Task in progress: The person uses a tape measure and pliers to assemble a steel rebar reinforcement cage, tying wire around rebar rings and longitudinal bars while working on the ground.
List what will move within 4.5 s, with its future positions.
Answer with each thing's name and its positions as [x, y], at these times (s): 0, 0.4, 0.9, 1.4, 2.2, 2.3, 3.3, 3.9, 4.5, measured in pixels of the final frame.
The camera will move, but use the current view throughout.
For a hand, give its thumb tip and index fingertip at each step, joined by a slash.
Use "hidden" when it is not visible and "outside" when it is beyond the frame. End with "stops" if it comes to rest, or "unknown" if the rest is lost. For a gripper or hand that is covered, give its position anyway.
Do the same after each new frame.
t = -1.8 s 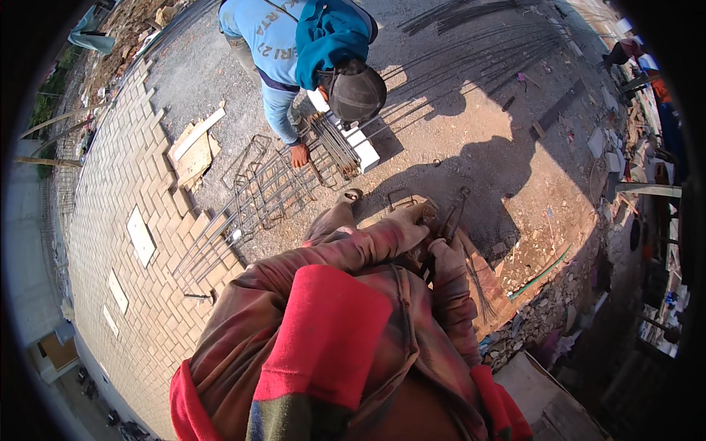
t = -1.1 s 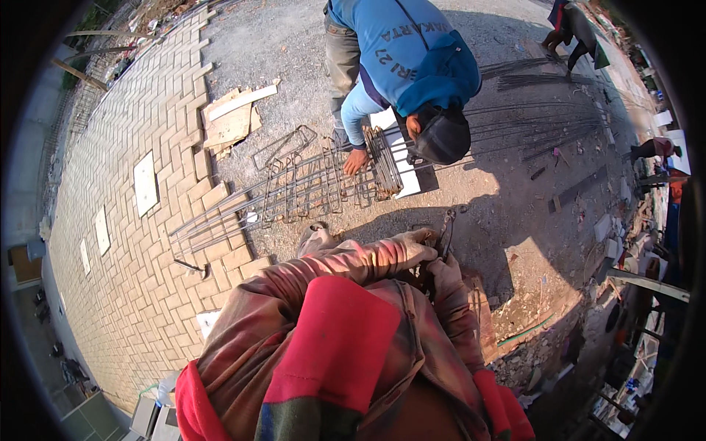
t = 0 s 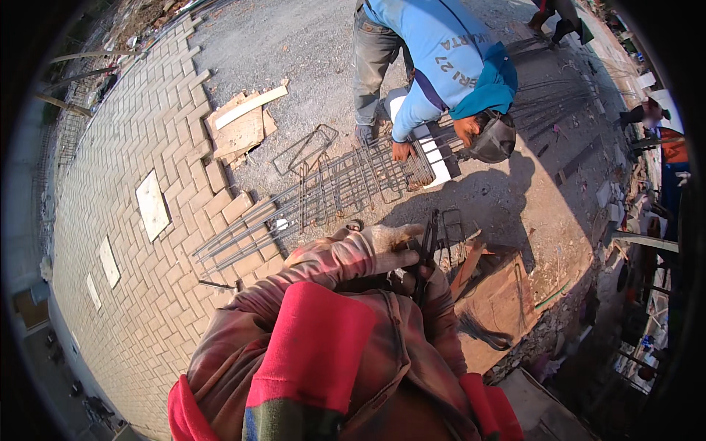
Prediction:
steel pliers: [428, 248] [417, 271] [389, 327] [390, 345] [374, 330] [374, 329] hidden hidden [376, 302]
bundle of black tie wire: [421, 265] [398, 276] [381, 313] [393, 310] [380, 305] [379, 304] hidden hidden hidden
small bunch of rebar rings: [336, 187] [336, 187] [336, 187] [301, 192] [330, 188] [323, 189] [332, 180] [331, 179] [327, 186]
left hand: [411, 258]/[414, 231] [308, 238]/[305, 237] [318, 211]/[315, 212] [295, 215]/[292, 213] [310, 202]/[311, 204] [309, 201]/[312, 206] [306, 195]/[309, 202] [306, 195]/[307, 201] [306, 201]/[308, 204]
right hand: [424, 264]/[409, 257] [403, 294]/[402, 287] [374, 344]/[374, 343] [387, 364]/[383, 363] [367, 347]/[364, 345] [366, 347]/[364, 345] [357, 336]/[355, 334] [361, 317]/[363, 318] [367, 318]/[364, 317]

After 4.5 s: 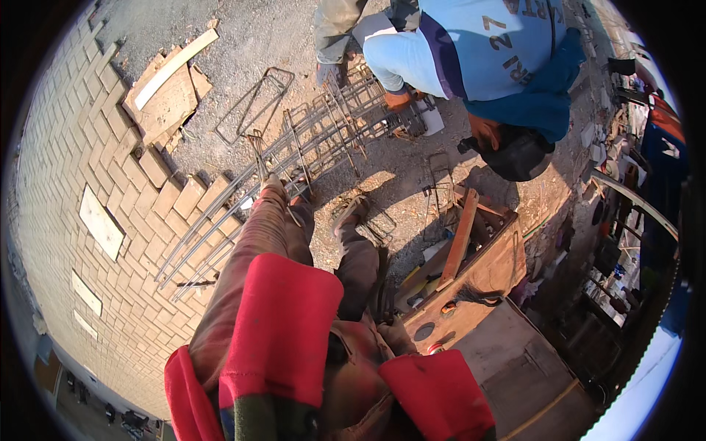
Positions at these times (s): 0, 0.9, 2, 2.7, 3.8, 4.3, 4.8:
steel pliers: [386, 303] [387, 313] [409, 277] [415, 284] [414, 273] [417, 268] [413, 262]
bundle of black tie wire: hidden [385, 272] [404, 243] [407, 247] [408, 236] [409, 231] [406, 230]
small bunch of rebar rings: [296, 152] [296, 149] [302, 153] [299, 157] [346, 122] [335, 138] [324, 143]
left hand: [273, 175]/[277, 179] [287, 158]/[292, 161] [286, 158]/[293, 168] [298, 163]/[295, 169] [364, 125]/[347, 133] [335, 128]/[340, 131] [321, 139]/[329, 150]
right hand: [381, 324]/[376, 322] [379, 336]/[377, 328] [404, 299]/[401, 293] [418, 303]/[414, 297] [417, 294]/[412, 290] [421, 289]/[413, 286] [411, 283]/[405, 279]

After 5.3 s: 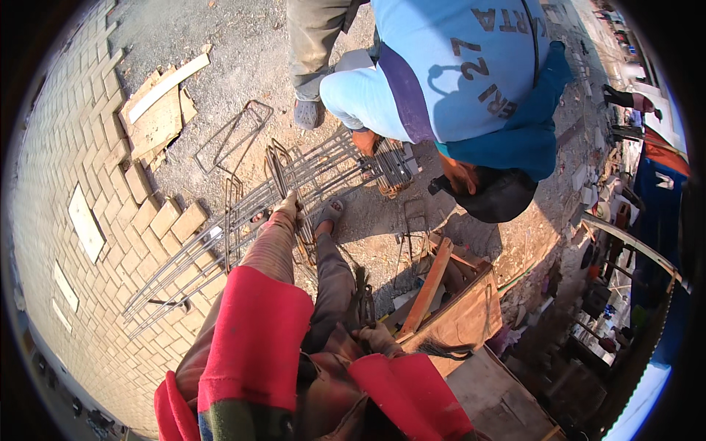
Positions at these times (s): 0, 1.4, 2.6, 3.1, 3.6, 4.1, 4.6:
steel pliers: [367, 309] [393, 322] [378, 302] [391, 266] [369, 247] [346, 228] [346, 228]
bundle of black tie wire: [360, 287] [376, 305] [358, 283] [380, 228] [376, 223] [373, 218] [369, 213]
small bunch of rebar rings: [287, 193] [284, 201] [258, 216] [258, 219] [265, 205] [267, 207] [270, 211]
long ribbed steel bar: hidden hidden hidden hidden [330, 173] [328, 200] [335, 199]
left hand: [293, 189]/[297, 204] [287, 204]/[284, 206] [259, 214]/[266, 219] [259, 222]/[265, 226] [269, 212]/[275, 217] [274, 213]/[274, 213] [280, 213]/[278, 214]
right hand: [358, 332]/[356, 327] [388, 340]/[387, 337] [376, 320]/[376, 317] [395, 284]/[394, 278] [333, 171]/[338, 170] [349, 181]/[351, 180] [313, 157]/[315, 153]

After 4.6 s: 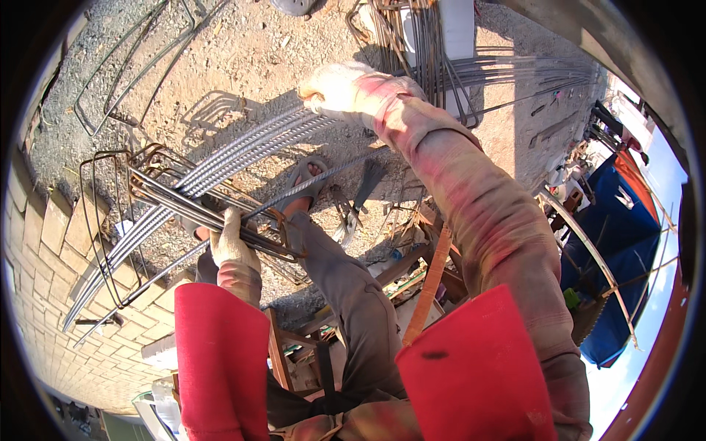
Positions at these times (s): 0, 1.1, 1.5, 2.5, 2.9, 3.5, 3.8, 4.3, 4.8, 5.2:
large stack of rebar rings: [419, 55] [397, 63] [410, 74] [416, 73] [417, 69] [413, 48] stops
long ribbed steel bar: [292, 114] [316, 84] [316, 84] [316, 84] [316, 84] [299, 91] [286, 96] [272, 74] [256, 79] [159, 177]
left hand: [231, 210]/[227, 210] [232, 223]/[228, 222] [229, 219]/[219, 215] [231, 214]/[227, 212] [234, 213]/[232, 211] [231, 215]/[223, 214] [243, 214]/[236, 209] [233, 218]/[229, 219] [233, 216]/[227, 215] [246, 206]/[248, 207]
right hand: [306, 101]/[307, 90] [402, 46]/[413, 39] [450, 118]/[463, 111] [452, 60]/[462, 57] [420, 162]/[424, 158] [347, 81]/[348, 65] [336, 89]/[351, 78] [328, 71]/[347, 60] [320, 47]/[330, 30] [325, 126]/[336, 116]

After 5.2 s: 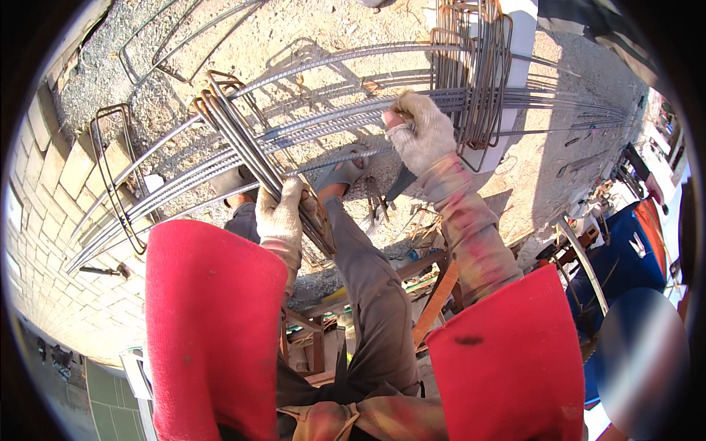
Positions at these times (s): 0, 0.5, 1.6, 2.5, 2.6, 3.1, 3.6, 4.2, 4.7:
small bunch of rebar rings: [263, 163] [295, 156] [326, 207] [374, 355] [375, 347] [313, 179] [340, 111] [409, 90] [455, 90]
single rectangular rebar ring: [121, 179] [121, 179] [128, 218] [104, 260] [106, 261] [103, 195] [102, 202] stops
bundle of long steel bars: [342, 118] [245, 151] [269, 158] [272, 223] [273, 222] [237, 177] [317, 125] stops
left hand: [292, 180]/[292, 181] [328, 231]/[322, 215] [153, 202]/[134, 196] [132, 267]/[123, 271] [133, 269]/[124, 276] [151, 263]/[131, 245] [259, 323]/[243, 305] [259, 317]/[244, 303] [249, 309]/[239, 293]
right hand: [387, 118]/[397, 110] [295, 182]/[292, 184] [316, 186]/[311, 190] [355, 314]/[355, 316] [358, 308]/[354, 309] [324, 159]/[306, 172] [329, 139]/[327, 141] [389, 110]/[389, 107] [437, 233]/[437, 225]

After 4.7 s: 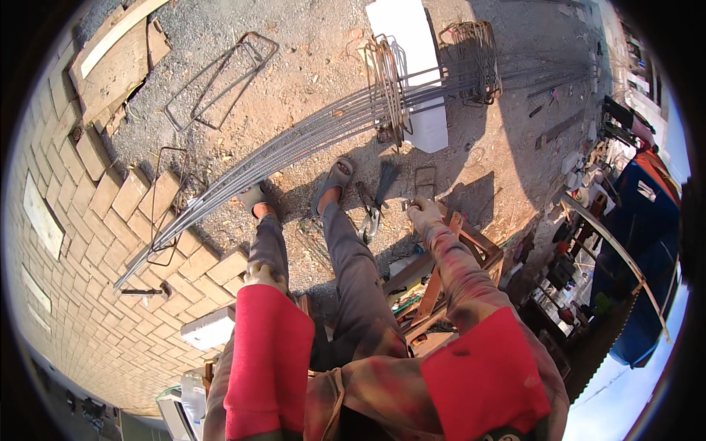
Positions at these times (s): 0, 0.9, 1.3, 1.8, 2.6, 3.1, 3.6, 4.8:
left hand: [277, 279]/[268, 269] [242, 289]/[234, 281] [245, 311]/[238, 298] [235, 339]/[227, 316] [205, 268]/[199, 246] [207, 275]/[201, 258] [184, 294]/[179, 275] [195, 259]/[185, 239]
right hand: [414, 205]/[415, 201] [340, 329]/[339, 321] [340, 347]/[339, 347] [330, 357]/[328, 352] [305, 368]/[304, 360] [327, 358]/[326, 351] [306, 352]/[302, 346] [315, 366]/[317, 356]

